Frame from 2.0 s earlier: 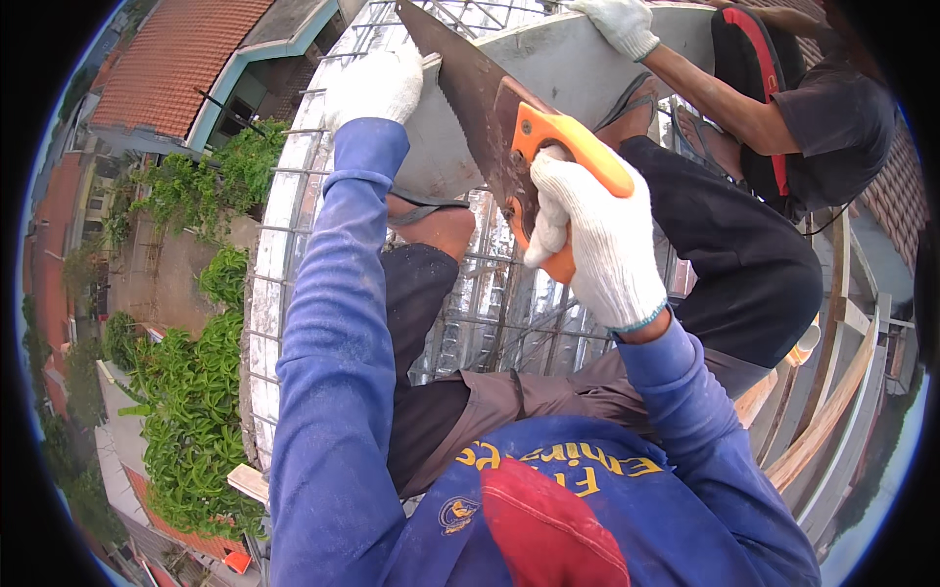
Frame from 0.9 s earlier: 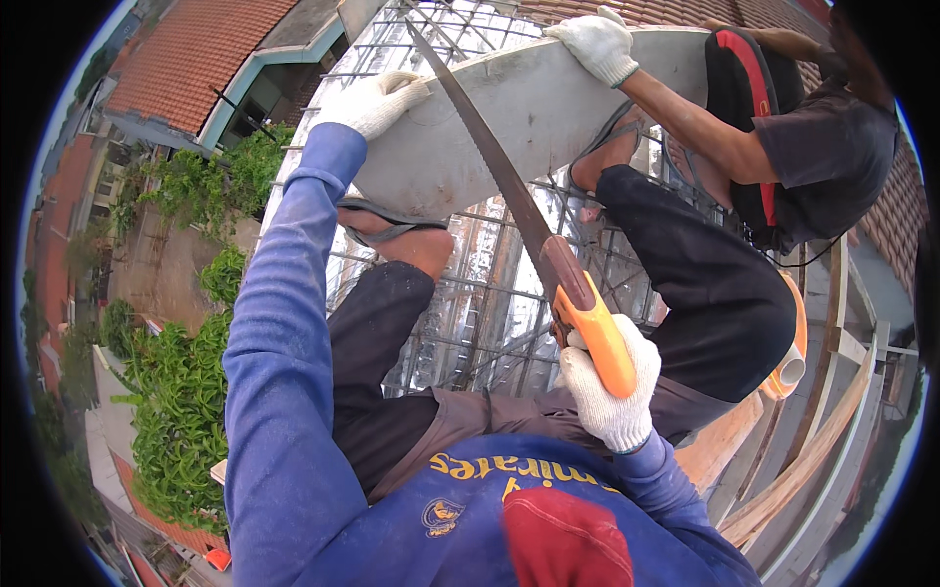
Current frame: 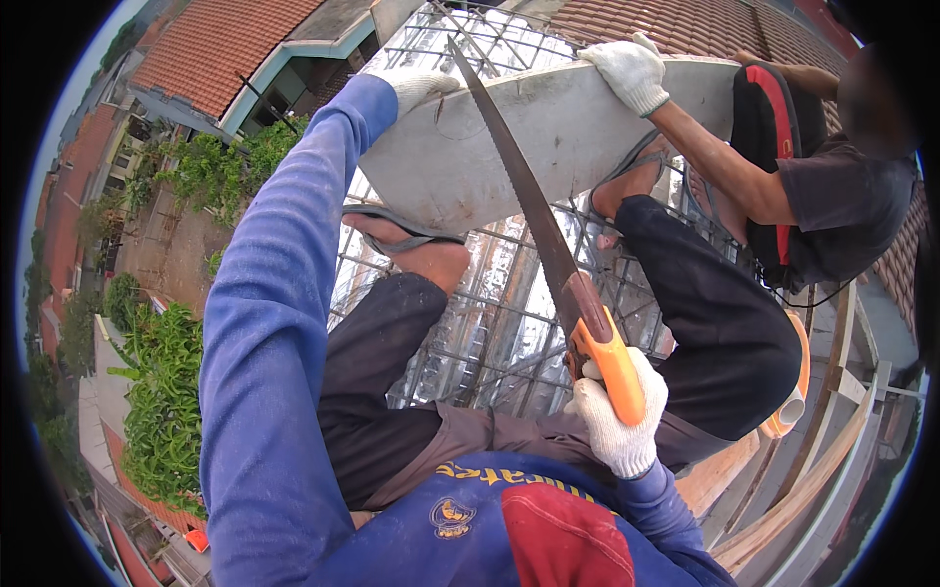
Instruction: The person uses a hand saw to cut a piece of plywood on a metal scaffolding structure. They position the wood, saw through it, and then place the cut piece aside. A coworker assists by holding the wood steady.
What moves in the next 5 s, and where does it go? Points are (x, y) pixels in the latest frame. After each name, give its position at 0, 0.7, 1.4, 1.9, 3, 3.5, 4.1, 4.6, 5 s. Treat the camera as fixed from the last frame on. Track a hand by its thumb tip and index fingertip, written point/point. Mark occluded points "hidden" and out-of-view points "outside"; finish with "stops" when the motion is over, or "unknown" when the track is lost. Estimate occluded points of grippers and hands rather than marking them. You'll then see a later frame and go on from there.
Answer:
hand saw with orange handle: (566, 279) (597, 250) (578, 285) (583, 271) (627, 287) (605, 275) (627, 280) (604, 223) (615, 235)
grey plywood board: (546, 135) (536, 139) (569, 130) (565, 131) (561, 131) (570, 124) (559, 128) (567, 126) (566, 126)
left hand: (460, 85)/(454, 83) (446, 65)/(437, 60) (433, 83)/(435, 73) (453, 82)/(441, 92) (470, 126)/(435, 112) (475, 132)/(440, 117) (473, 131)/(439, 115) (476, 115)/(437, 113) (482, 114)/(442, 112)
right hand: (584, 387)/(593, 369) (615, 384)/(622, 357) (579, 385)/(595, 359) (587, 390)/(602, 361) (641, 369)/(650, 347) (629, 385)/(640, 361) (646, 378)/(660, 357) (637, 325)/(649, 304) (642, 323)/(651, 306)

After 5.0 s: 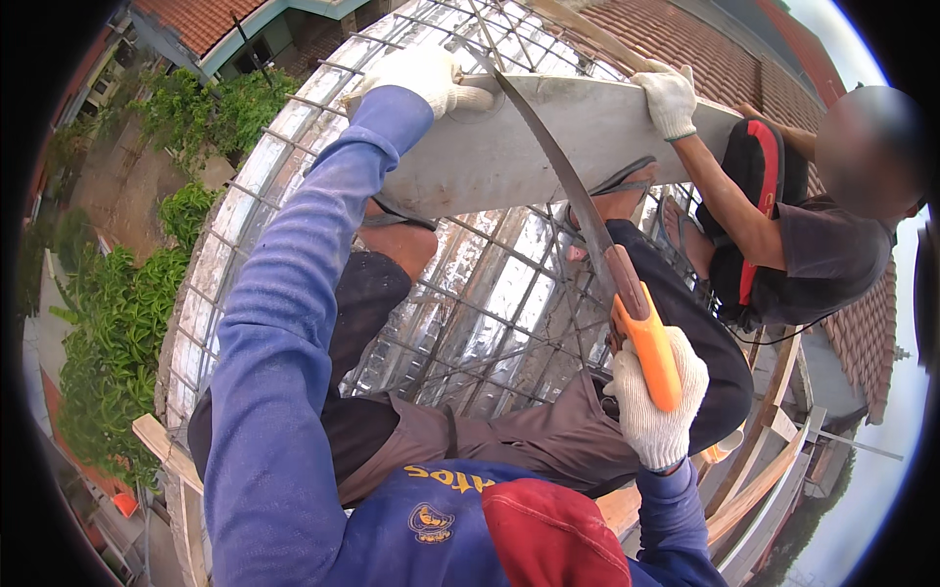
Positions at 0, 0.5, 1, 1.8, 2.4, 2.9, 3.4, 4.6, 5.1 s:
hand saw with orange handle: (605, 252) (579, 206) (585, 261) (562, 280) (558, 248) (537, 177) (525, 128) (534, 306) (532, 306)
grey plywood board: (566, 132) (556, 130) (568, 133) (555, 138) (558, 138) (564, 130) (579, 133) (547, 135) (543, 136)
left hand: (484, 101)/(440, 89) (472, 110)/(441, 86) (454, 63)/(435, 63) (429, 124)/(422, 76) (429, 120)/(409, 82) (434, 117)/(410, 81) (438, 125)/(415, 82) (426, 117)/(404, 86) (426, 116)/(401, 85)
right hand: (619, 343)/(629, 328) (603, 331)/(618, 307) (598, 385)/(602, 370) (580, 391)/(583, 374) (567, 337)/(570, 320) (555, 275)/(555, 264) (524, 224)/(527, 214) (545, 382)/(547, 366) (538, 380)/(543, 370)

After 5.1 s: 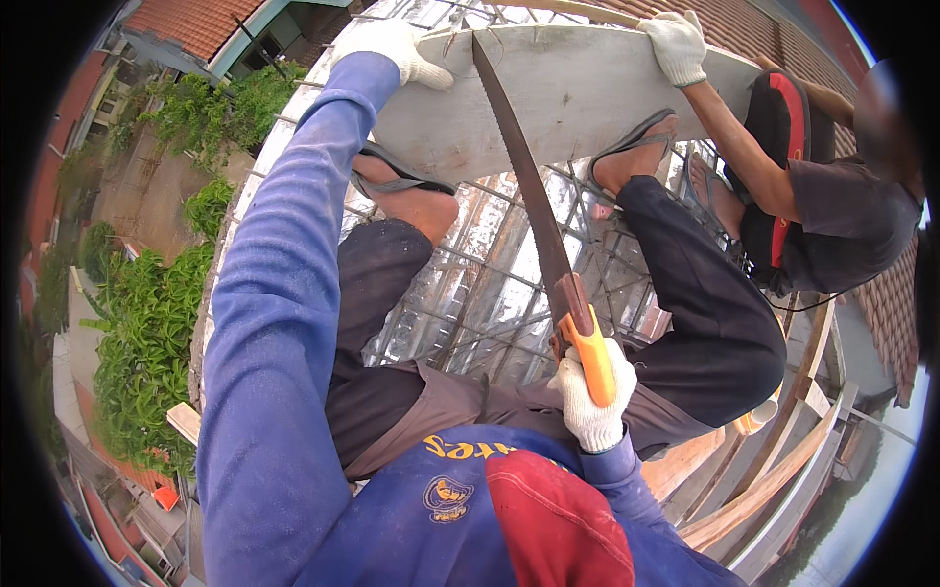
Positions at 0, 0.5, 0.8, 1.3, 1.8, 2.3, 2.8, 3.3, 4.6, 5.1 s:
hand saw with orange handle: (555, 264) (558, 226) (534, 159) (547, 255) (552, 239) (524, 128) (526, 178) (531, 159) (578, 246) (588, 241)
left hand: (436, 82)/(409, 55) (443, 84)/(409, 51) (434, 74)/(412, 50) (430, 71)/(413, 46) (438, 70)/(414, 48) (448, 80)/(421, 52) (436, 76)/(411, 49) (447, 79)/(417, 52) (472, 29)/(434, 29) (474, 28)/(435, 30)
right hand: (563, 341)/(568, 331) (565, 292)/(569, 271) (546, 249)/(551, 234) (560, 342)/(567, 325) (560, 326)/(567, 310) (533, 218)/(542, 209) (540, 273)/(544, 256) (541, 259)/(553, 242) (588, 322)/(594, 307) (594, 320)/(599, 301)

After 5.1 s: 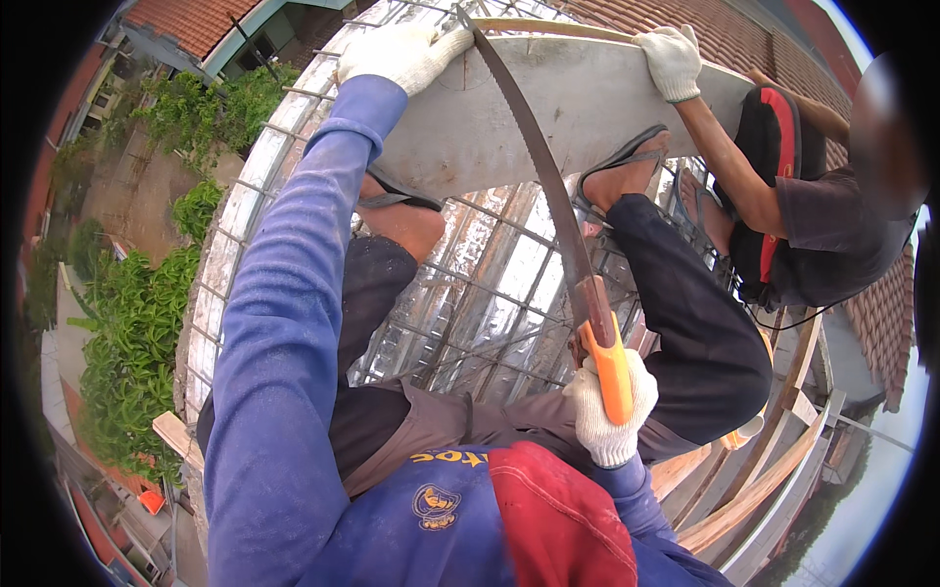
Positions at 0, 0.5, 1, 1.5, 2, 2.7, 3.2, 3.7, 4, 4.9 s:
hand saw with orange handle: (577, 267) (572, 237) (555, 192) (561, 247) (555, 237) (564, 259) (520, 132) (510, 112) (539, 180) (536, 237)
right hand: (581, 346)/(587, 327) (573, 310)/(576, 291) (560, 259)/(563, 251) (565, 320)/(570, 305) (563, 327)/(568, 310) (569, 331)/(573, 318) (525, 206)/(530, 193) (524, 198)/(532, 186) (547, 260)/(554, 246) (539, 351)/(547, 334)

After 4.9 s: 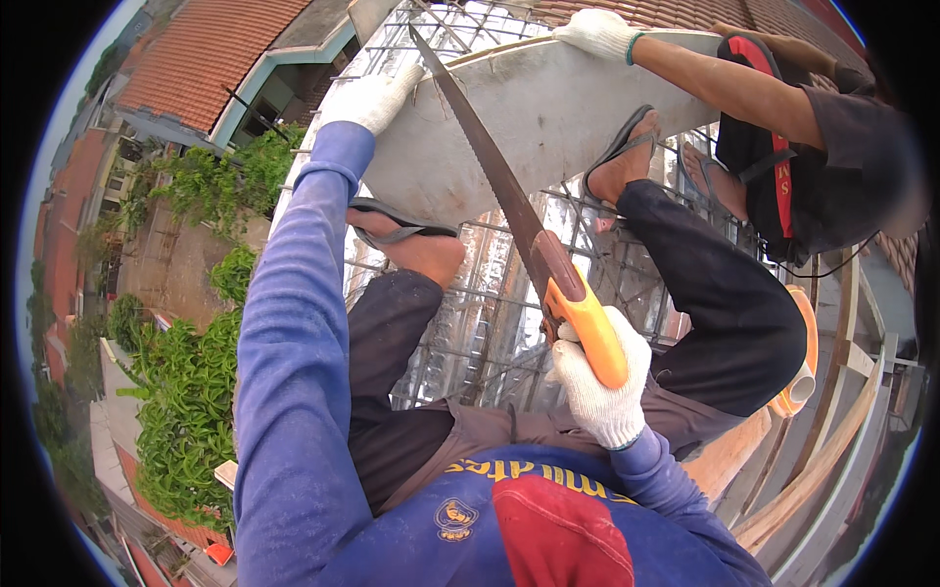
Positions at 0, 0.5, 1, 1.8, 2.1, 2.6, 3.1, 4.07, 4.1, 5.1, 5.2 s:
hand saw with orange handle: (535, 242) (503, 188) (497, 168) (548, 263) (491, 177) (492, 186) (467, 139) (467, 128) (478, 140) (527, 274) (513, 236)
left hand: (423, 80)/(404, 81) (423, 77)/(396, 88) (429, 78)/(404, 89) (425, 81)/(398, 89) (426, 84)/(402, 94) (426, 88)/(407, 88) (425, 85)/(409, 87) (422, 87)/(410, 81) (418, 88)/(406, 81) (407, 94)/(401, 81) (410, 92)/(396, 83)
right hand: (558, 347)/(564, 330) (521, 295)/(528, 272) (526, 262)/(530, 254) (575, 346)/(574, 328) (521, 258)/(523, 248) (521, 265)/(521, 255) (505, 204)/(502, 195) (495, 193)/(497, 180) (507, 215)/(508, 199) (548, 370)/(556, 347) (538, 341)/(544, 323)

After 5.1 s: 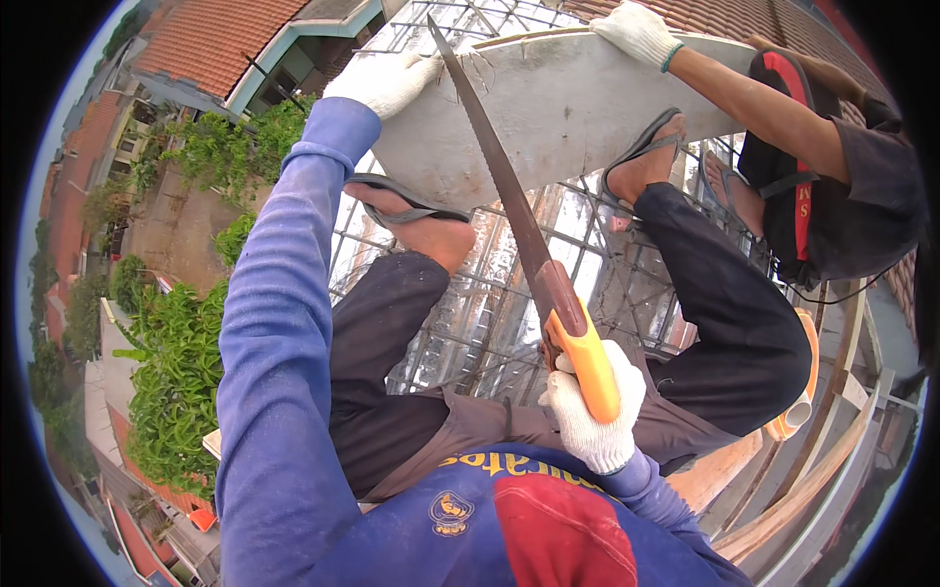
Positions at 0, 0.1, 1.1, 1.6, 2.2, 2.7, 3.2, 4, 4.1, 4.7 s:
hand saw with orange handle: (539, 267) (528, 227) (493, 162) (549, 210) (546, 250) (549, 258) (562, 253) (573, 222) (589, 232) (532, 235)
grey plywood board: (555, 109) (558, 107) (548, 108) (557, 112) (551, 107) (555, 109) (551, 112) (569, 110) (582, 103) (552, 108)
left hand: (428, 70)/(423, 57) (432, 69)/(418, 59) (425, 80)/(409, 68) stops
right hand: (551, 369)/(562, 346) (544, 338)/(552, 320) (528, 262)/(532, 243) (571, 319)/(576, 302) (582, 366)/(583, 348) (587, 377)/(585, 354) (591, 343)/(585, 302) (603, 328)/(604, 297) (624, 358)/(626, 325) (564, 351)/(565, 323)

